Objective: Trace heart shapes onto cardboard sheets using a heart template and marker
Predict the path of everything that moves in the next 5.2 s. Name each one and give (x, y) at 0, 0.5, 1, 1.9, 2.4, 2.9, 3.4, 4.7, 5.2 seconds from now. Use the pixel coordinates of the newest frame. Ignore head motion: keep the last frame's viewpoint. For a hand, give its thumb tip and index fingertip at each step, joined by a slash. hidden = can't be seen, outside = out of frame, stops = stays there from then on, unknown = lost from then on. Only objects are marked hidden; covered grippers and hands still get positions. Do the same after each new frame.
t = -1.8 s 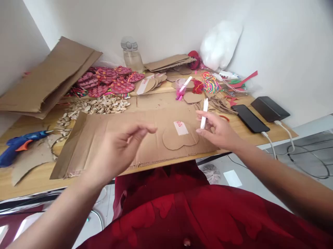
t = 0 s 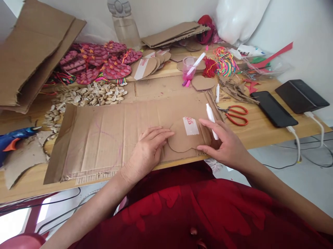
white marker pen: (212, 121) (212, 123) (211, 122) (210, 122) (210, 122) (217, 117) (213, 120) (227, 116) (215, 121)
left hand: (164, 140)/(174, 134) (160, 139)/(171, 130) (160, 139)/(171, 130) (156, 137)/(161, 122) (167, 148)/(178, 143) (167, 150)/(179, 146) stops
right hand: (198, 145)/(198, 121) (200, 145)/(198, 122) (199, 145)/(197, 122) (198, 148)/(197, 123) (198, 149)/(196, 123) (213, 132)/(203, 117) (203, 147)/(200, 121) (222, 128)/(217, 113) (202, 151)/(201, 122)

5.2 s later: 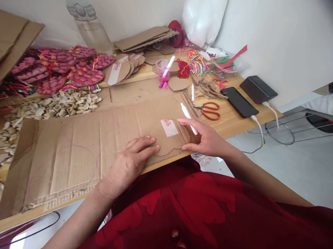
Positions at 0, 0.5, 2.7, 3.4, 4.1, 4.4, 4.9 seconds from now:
white marker pen: (189, 119) (189, 119) (149, 107) (149, 108) (148, 108) (149, 107) (154, 110)
left hand: (149, 153)/(159, 148) (149, 153)/(159, 148) (313, 240)/(301, 233) (141, 147)/(149, 137) (143, 145)/(157, 139) (142, 138)/(143, 135) (160, 148)/(171, 142)
right hand: (182, 148)/(177, 121) (182, 148)/(177, 121) (150, 124)/(142, 115) (149, 124)/(142, 114) (150, 125)/(142, 115) (149, 125)/(142, 114) (154, 117)/(144, 112)

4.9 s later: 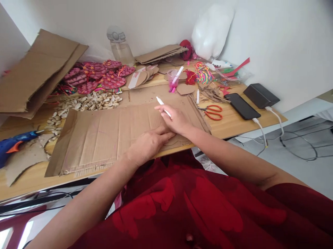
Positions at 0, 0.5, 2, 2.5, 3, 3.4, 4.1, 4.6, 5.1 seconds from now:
white marker pen: (164, 108) (201, 113) (196, 117) (196, 117) (196, 117) (196, 118) (196, 118) (201, 114) (207, 111)
cardboard heart template with red-and-white label: (171, 132) (176, 131) (176, 130) (175, 130) (174, 130) (175, 130) (174, 130) (176, 131) (177, 130)
left hand: (166, 139)/(176, 136) (170, 140)/(176, 137) (176, 140)/(179, 132) (162, 130)/(177, 130) (164, 129)/(178, 131) (163, 129)/(178, 131) (164, 129)/(177, 132) (171, 131)/(178, 137) (172, 137)/(180, 133)
right hand: (163, 114)/(155, 109) (195, 124)/(191, 114) (190, 136)/(187, 119) (190, 138)/(186, 120) (189, 139)/(186, 120) (190, 139)/(187, 119) (190, 139)/(187, 120) (196, 128)/(193, 113) (208, 108)/(199, 110)

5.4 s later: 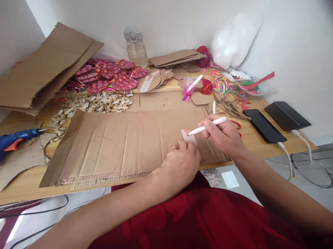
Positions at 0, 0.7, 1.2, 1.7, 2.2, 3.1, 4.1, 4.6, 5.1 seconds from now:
white marker pen: (208, 126) (166, 139) (163, 140) (163, 150) (165, 144) (166, 144) (168, 133) (169, 131) (174, 125)
left hand: (187, 157)/(189, 152) (188, 160)/(188, 157) (188, 159)/(189, 155) (207, 177)/(189, 159) (205, 177)/(189, 154) (203, 176)/(191, 154) (204, 168)/(191, 149) (188, 156)/(191, 148) (189, 156)/(192, 143)
right hand: (206, 120)/(201, 129) (161, 144)/(166, 144) (158, 147)/(165, 145) (160, 158)/(166, 157) (161, 153)/(168, 152) (162, 151)/(168, 150) (163, 139)/(169, 138) (164, 136)/(170, 136) (169, 129)/(174, 130)

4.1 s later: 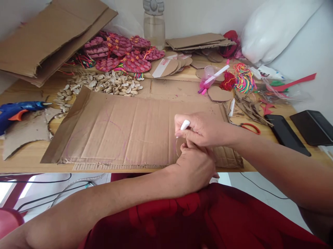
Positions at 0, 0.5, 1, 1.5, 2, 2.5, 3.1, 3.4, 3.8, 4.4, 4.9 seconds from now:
white marker pen: (183, 128) (184, 126) (191, 120) (194, 118) (197, 117) (202, 115) (204, 115) (206, 114) (207, 115) stops
left hand: (215, 172)/(202, 149) (199, 156)/(203, 147) (200, 156)/(205, 143) (199, 154)/(206, 139) (199, 155)/(206, 142) (200, 154)/(205, 144) stops
right hand: (177, 133)/(183, 134) (178, 130)/(184, 132) (185, 123)/(189, 125) (191, 119)/(195, 122) (193, 119)/(197, 121) (195, 116)/(200, 120) (197, 115)/(201, 119) (200, 114)/(203, 118) (201, 114)/(204, 118) (200, 114)/(205, 118) (204, 115)/(208, 119)

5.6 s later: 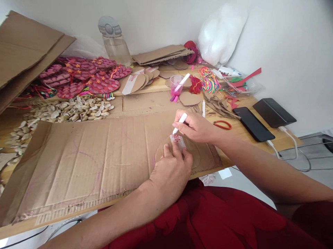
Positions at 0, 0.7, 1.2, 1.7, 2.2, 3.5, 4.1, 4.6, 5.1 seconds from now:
white marker pen: (180, 123) (192, 128) (195, 129) (182, 125) (211, 145) (211, 144) (211, 144) (215, 164) (215, 167)
left hand: (180, 165)/(183, 150) (176, 161)/(183, 149) (175, 159)/(182, 149) (173, 159)/(183, 150) (172, 158)/(183, 149) (175, 159)/(190, 152) (176, 159)/(190, 152) (180, 159)/(189, 153) (182, 159)/(187, 155)
right hand: (173, 125)/(178, 128) (186, 129)/(192, 132) (189, 131)/(193, 133) (176, 126)/(181, 128) (202, 148)/(207, 149) (204, 144)/(208, 147) (205, 145)/(209, 148) (206, 163)/(212, 166) (206, 165)/(212, 169)

